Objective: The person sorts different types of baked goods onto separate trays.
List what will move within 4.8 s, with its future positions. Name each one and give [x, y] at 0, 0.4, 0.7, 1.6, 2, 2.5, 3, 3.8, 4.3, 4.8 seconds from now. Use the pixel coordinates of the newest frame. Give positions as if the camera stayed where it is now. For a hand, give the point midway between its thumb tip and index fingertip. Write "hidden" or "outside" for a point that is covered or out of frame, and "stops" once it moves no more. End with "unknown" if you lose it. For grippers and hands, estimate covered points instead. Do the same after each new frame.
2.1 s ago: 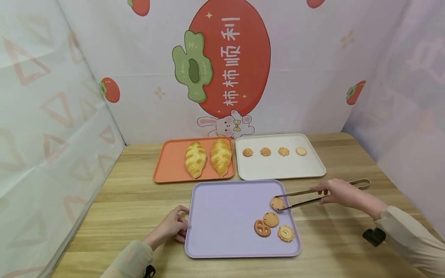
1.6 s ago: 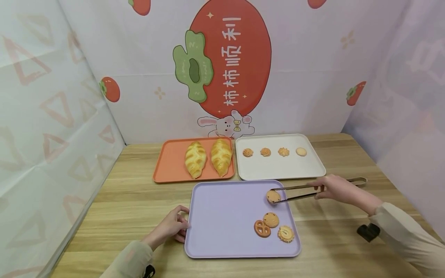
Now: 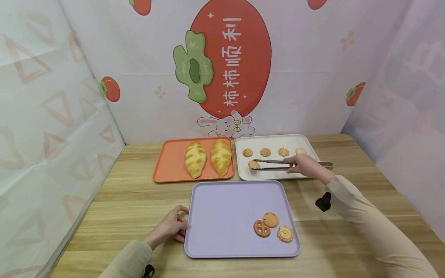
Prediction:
metal tongs: [292, 164] [289, 164] [288, 165] [286, 167] [289, 170] [301, 178] [314, 190] [313, 201] stops
right hand: [286, 167] [283, 168] [282, 168] [280, 169] [285, 171] [295, 181] [307, 192] [309, 205] stops

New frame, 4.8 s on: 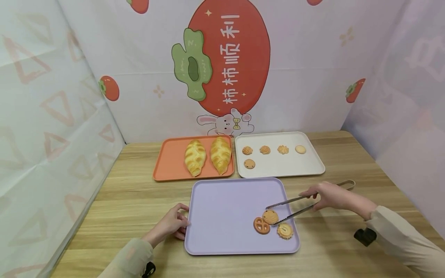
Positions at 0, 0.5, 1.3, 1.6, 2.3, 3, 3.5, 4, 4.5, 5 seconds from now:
metal tongs: [312, 199] [312, 199] [312, 200] [312, 199] [310, 194] [311, 183] [310, 173] [309, 166] [307, 165] [306, 164]
round cookie with small chips: [270, 217] [270, 217] [270, 216] [269, 213] [267, 205] [266, 189] [267, 175] [267, 167] [267, 163] [266, 163]
right hand: [308, 205] [308, 205] [308, 204] [308, 203] [307, 197] [306, 186] [306, 175] [304, 168] [302, 166] [301, 166]

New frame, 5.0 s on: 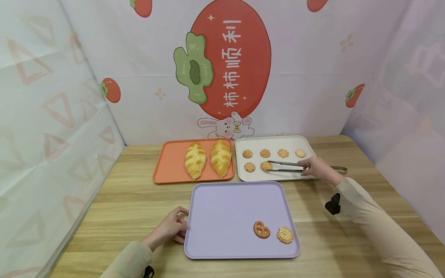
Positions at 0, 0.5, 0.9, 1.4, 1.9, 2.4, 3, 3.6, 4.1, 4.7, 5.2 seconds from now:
metal tongs: [306, 168] [306, 168] [307, 170] [307, 176] [306, 182] [305, 190] [304, 204] [305, 215] stops
right hand: [301, 169] [301, 170] [302, 171] [302, 177] [300, 184] [299, 193] [298, 207] [300, 219] stops

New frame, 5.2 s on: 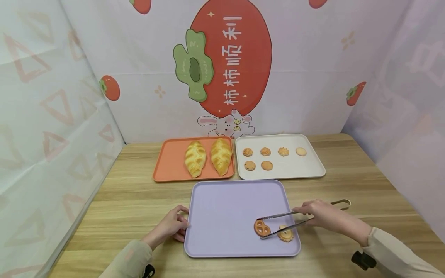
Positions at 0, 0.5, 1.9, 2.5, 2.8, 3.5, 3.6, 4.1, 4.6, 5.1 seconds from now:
metal tongs: [305, 215] [304, 216] [318, 177] [322, 171] [324, 170] stops
brown pretzel cookie: [262, 228] [262, 227] [275, 175] [280, 167] [282, 165] stops
right hand: [300, 221] [300, 220] [313, 178] [317, 172] [318, 172] stops

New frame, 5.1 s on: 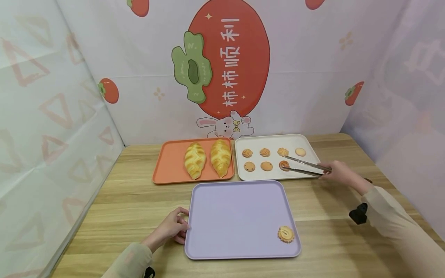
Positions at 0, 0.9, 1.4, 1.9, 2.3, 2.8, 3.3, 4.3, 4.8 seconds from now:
metal tongs: [326, 172] [329, 185] [331, 196] [329, 206] [329, 211] [328, 215] [328, 216] [328, 217] [330, 212]
yellow scalloped cookie: [286, 234] [286, 234] [286, 234] [286, 234] [286, 234] [286, 234] [286, 234] [284, 230] [284, 221]
right hand: [321, 171] [323, 185] [325, 197] [323, 209] [323, 216] [324, 221] [324, 222] [324, 222] [324, 216]

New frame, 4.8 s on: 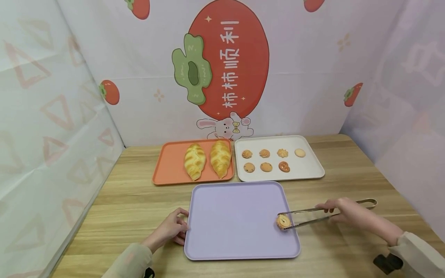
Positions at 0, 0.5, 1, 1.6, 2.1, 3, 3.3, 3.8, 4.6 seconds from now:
metal tongs: [329, 212] [331, 201] [336, 188] [343, 176] [345, 173] [346, 174] [345, 174] [345, 175] [344, 180]
yellow scalloped cookie: [284, 222] [285, 205] [289, 187] [298, 170] [302, 165] stops
right hand: [323, 217] [325, 205] [331, 191] [337, 178] [339, 174] [341, 175] [340, 175] [339, 176] [337, 179]

